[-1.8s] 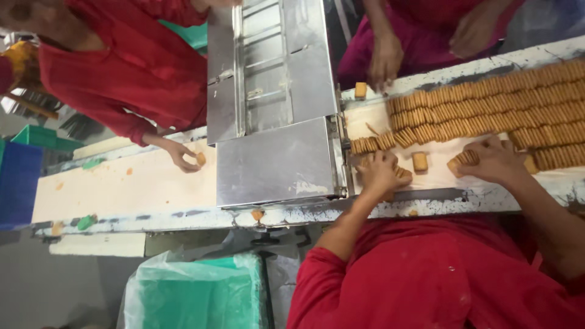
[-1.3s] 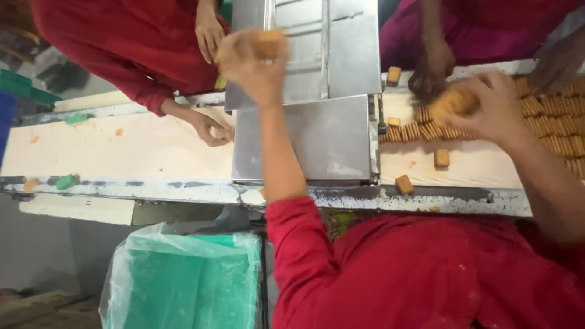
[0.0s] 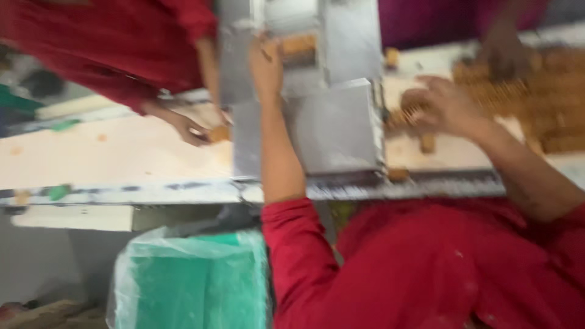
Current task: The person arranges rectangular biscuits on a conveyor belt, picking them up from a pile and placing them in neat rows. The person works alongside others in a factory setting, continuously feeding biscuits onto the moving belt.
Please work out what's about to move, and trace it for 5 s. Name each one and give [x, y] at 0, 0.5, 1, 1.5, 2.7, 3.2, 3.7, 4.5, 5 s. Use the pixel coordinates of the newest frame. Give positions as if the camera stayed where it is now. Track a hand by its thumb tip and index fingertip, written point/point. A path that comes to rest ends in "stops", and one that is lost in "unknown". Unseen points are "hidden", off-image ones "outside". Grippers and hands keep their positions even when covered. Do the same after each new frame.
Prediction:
small bunch of biscuits: [427, 143] [427, 143] [446, 136] hidden hidden hidden hidden hidden hidden
small bunch of biscuits: [397, 174] [418, 167] hidden hidden hidden hidden hidden hidden hidden
stack of golden biscuits: hidden hidden hidden [543, 126] [487, 153] [474, 145] [471, 148] [315, 67] [294, 10]
stack of golden biscuits: hidden hidden hidden hidden [567, 150] [565, 144] [567, 146] [499, 90] [299, 48]
left hand: [283, 38]/[276, 28] [418, 177]/[415, 155] [434, 155]/[427, 143] [491, 148]/[485, 131] [449, 158]/[456, 137] [497, 151]/[458, 132] [499, 158]/[468, 137] [305, 44]/[291, 37] [254, 41]/[253, 33]
right hand: [421, 113]/[415, 89] [512, 152]/[511, 145] [448, 143]/[452, 134] [526, 148]/[525, 134] [562, 155]/[562, 143] [497, 156]/[515, 133] [521, 161]/[534, 140] [489, 108]/[498, 72] [278, 67]/[282, 38]

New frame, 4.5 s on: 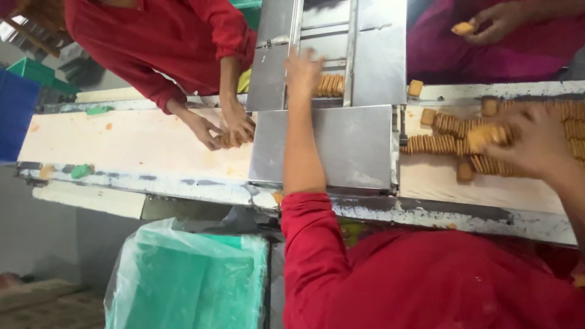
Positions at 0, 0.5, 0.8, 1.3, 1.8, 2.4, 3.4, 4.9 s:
stack of golden biscuits: [326, 86] [315, 32] [315, 32] hidden hidden hidden hidden hidden
stack of golden biscuits: [491, 136] [313, 66] [328, 40] [328, 40] hidden hidden hidden hidden
stack of golden biscuits: hidden hidden hidden [499, 159] [493, 160] [469, 182] [444, 175] [349, 31]
stack of golden biscuits: hidden hidden hidden hidden [550, 167] [512, 187] [513, 182] [498, 180]
left hand: [322, 64]/[310, 55] [276, 52]/[276, 46] [283, 58]/[279, 48] [445, 187]/[442, 167] [455, 168]/[459, 153] [463, 195]/[456, 168] [470, 190]/[453, 164] [339, 77]/[325, 46]
right hand: [483, 152]/[496, 120] [293, 80]/[302, 55] [384, 83]/[389, 54] [582, 179]/outside [567, 181]/[579, 167] [506, 202]/[512, 171] [491, 193]/[500, 172] [484, 191]/[492, 168]

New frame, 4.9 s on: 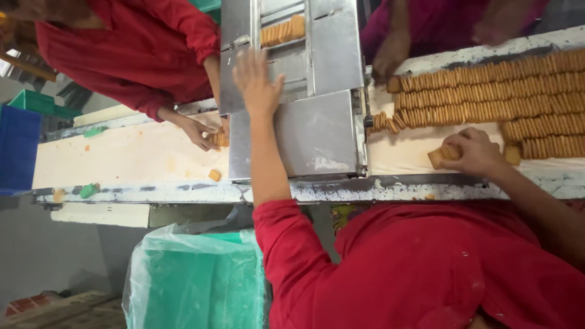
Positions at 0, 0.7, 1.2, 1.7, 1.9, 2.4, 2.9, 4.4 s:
stack of golden biscuits: [448, 154] [278, 78] [274, 28] [274, 28] hidden hidden hidden hidden
stack of golden biscuits: hidden hidden hidden [510, 146] [507, 146] [514, 154] [439, 168] [269, 54]
stack of golden biscuits: hidden hidden hidden [578, 140] outside outside [499, 169] [340, 63]
left hand: [283, 77]/[262, 50] [240, 70]/[212, 65] [239, 73]/[211, 67] [434, 153]/[425, 130] [476, 166]/[468, 145] [477, 169]/[482, 148] [433, 175]/[418, 151] [219, 48]/[223, 38]
right hand: [435, 167]/[442, 143] [257, 91]/[263, 66] [364, 106]/[363, 70] unknown

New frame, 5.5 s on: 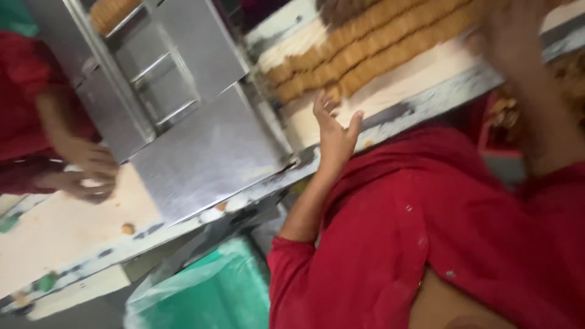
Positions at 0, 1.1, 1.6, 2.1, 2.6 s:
stack of golden biscuits: [366, 73] [337, 95] [326, 111] [334, 97] [164, 82]
stack of golden biscuits: [425, 40] [386, 73] [401, 68] [401, 66] [361, 58]
left hand: [350, 110]/[314, 91] [357, 91]/[330, 88] [355, 98]/[326, 91] [361, 107]/[335, 86] [151, 71]/[139, 69]
right hand: [474, 40]/[486, 8] [380, 92]/[382, 65] [384, 90]/[384, 65] [388, 88]/[391, 58] [366, 73]/[361, 42]

